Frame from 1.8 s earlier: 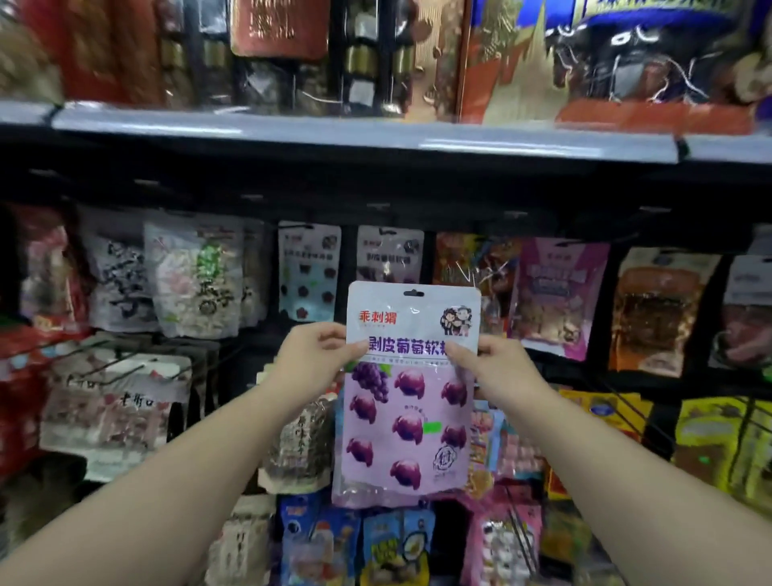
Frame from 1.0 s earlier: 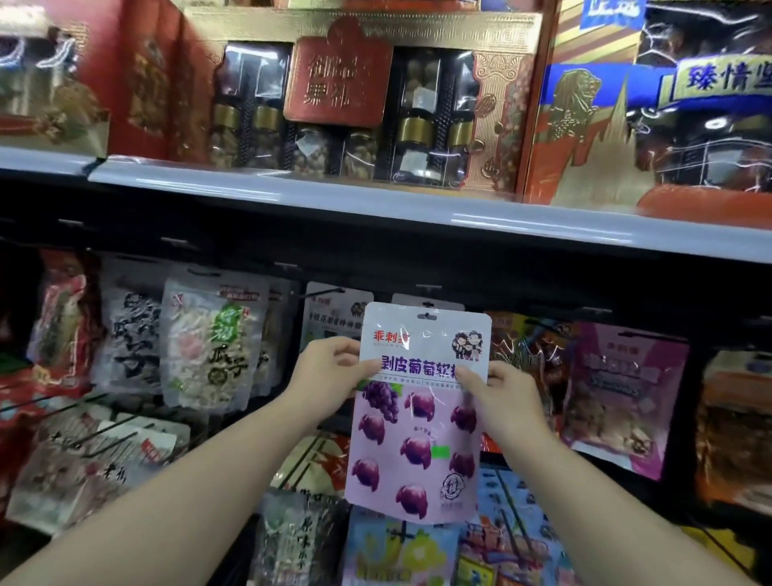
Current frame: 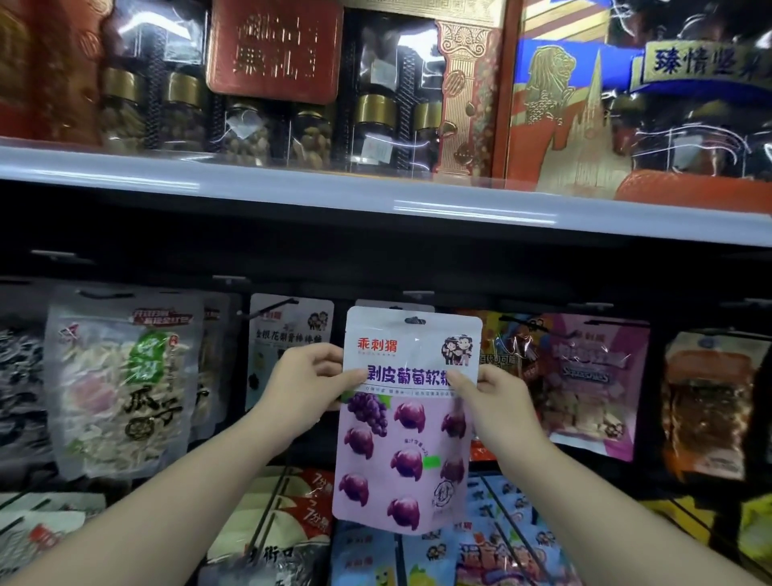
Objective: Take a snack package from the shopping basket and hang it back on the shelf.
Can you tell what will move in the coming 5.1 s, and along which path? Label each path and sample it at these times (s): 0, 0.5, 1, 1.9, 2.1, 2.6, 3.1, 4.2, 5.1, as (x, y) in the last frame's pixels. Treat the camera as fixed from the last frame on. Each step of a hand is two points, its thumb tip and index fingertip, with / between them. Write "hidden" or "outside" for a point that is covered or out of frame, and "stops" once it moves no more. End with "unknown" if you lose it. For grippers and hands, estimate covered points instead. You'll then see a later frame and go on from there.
purple grape gummy pouch: (405, 419) (395, 417) (392, 381) (381, 370) stops
left hand: (365, 371)/(360, 367) (362, 367)/(356, 367) (365, 343)/(351, 356) (365, 370)/(356, 358) (371, 415)/(362, 401) (387, 555)/(373, 525) outside unknown
right hand: (447, 368)/(446, 380) (439, 367)/(437, 379) (428, 348)/(434, 354) (458, 395)/(454, 373) (491, 436)/(483, 408) (551, 566)/(538, 518) outside outside outside

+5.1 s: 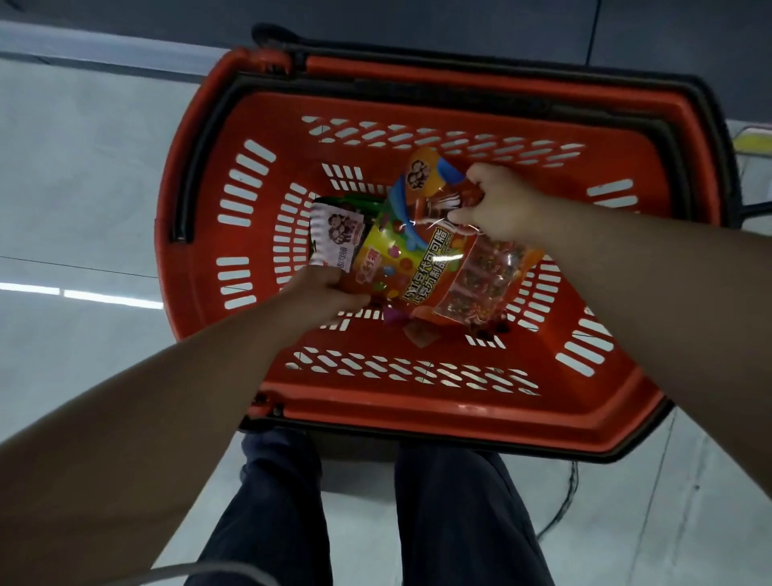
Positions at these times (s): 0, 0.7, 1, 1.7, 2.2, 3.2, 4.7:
orange rainbow chocolate bean pack: (437, 251) (436, 216) (442, 118) hidden hidden hidden hidden
left hand: (371, 296)/(365, 290) (378, 219)/(382, 228) (333, 103)/(345, 129) unknown
right hand: (449, 212)/(459, 180) (494, 209)/(489, 196) (529, 120)/(526, 101) unknown

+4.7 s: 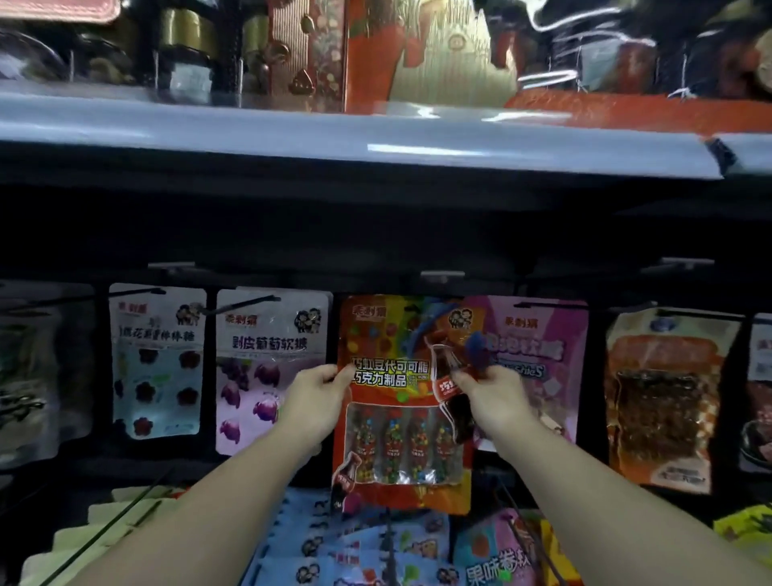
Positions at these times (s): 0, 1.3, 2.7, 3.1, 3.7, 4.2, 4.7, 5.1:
orange rainbow chocolate bean pack: (407, 402) (409, 360) stops
left hand: (350, 364)/(358, 388) outside unknown
right hand: (454, 371)/(456, 381) outside outside outside outside outside outside outside

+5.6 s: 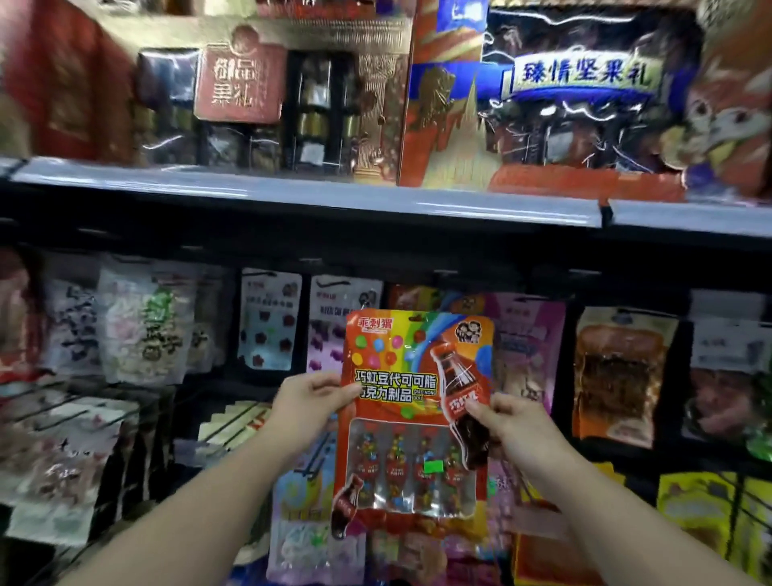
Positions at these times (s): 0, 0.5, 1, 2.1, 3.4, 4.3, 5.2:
orange rainbow chocolate bean pack with green sticker: (414, 420) (425, 383) (427, 371) (427, 351) hidden hidden hidden
left hand: (357, 389)/(357, 392) (380, 346)/(381, 350) (389, 340)/(390, 343) (394, 338)/(391, 339) outside outside outside
right hand: (464, 401)/(466, 422) (474, 365)/(472, 383) (476, 356)/(474, 373) (463, 350)/(462, 359) outside outside outside

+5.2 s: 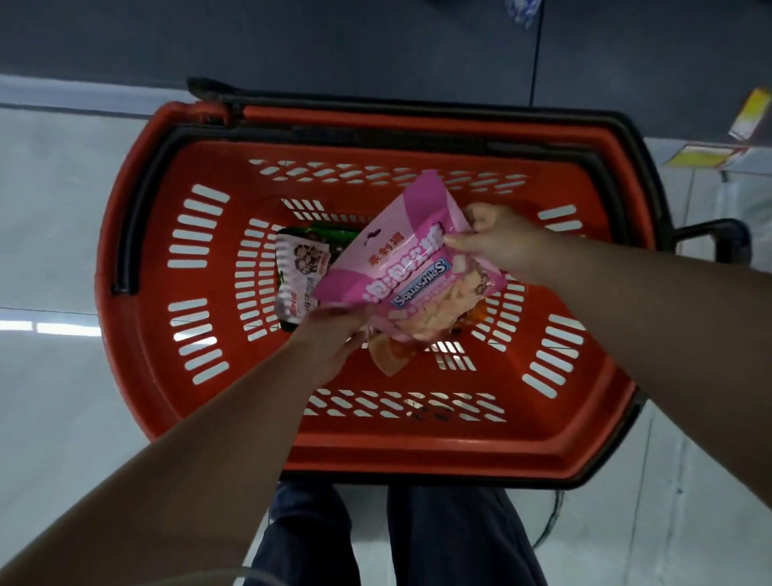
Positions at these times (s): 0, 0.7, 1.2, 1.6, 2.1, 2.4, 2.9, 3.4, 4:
pink Squashies candy pouch: (413, 266) (394, 202) hidden hidden hidden hidden hidden hidden hidden
left hand: (374, 312)/(368, 301) (286, 153)/(295, 182) unknown
right hand: (440, 241)/(437, 230) (498, 178)/(496, 189) unknown

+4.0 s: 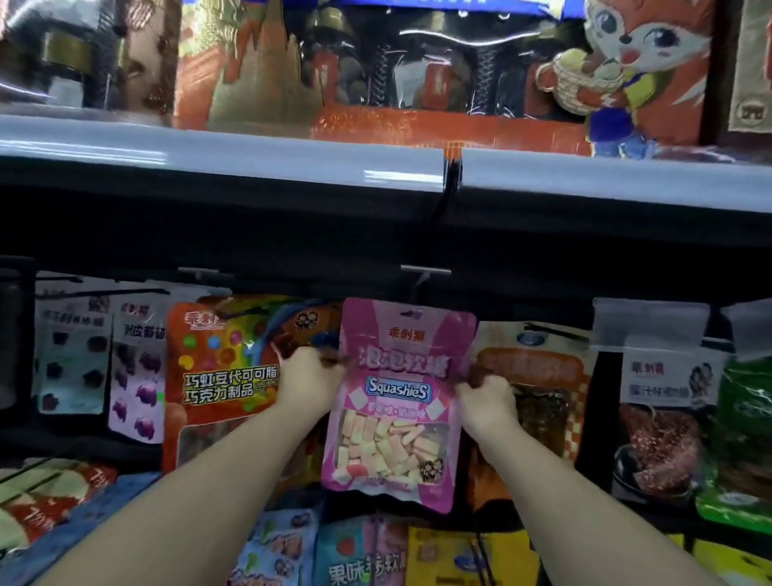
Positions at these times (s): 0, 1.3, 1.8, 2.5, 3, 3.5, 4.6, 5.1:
pink Squashies candy pouch: (398, 402) (369, 404) stops
left hand: (349, 356)/(345, 358) outside outside unknown
right hand: (460, 382)/(458, 391) outside outside unknown

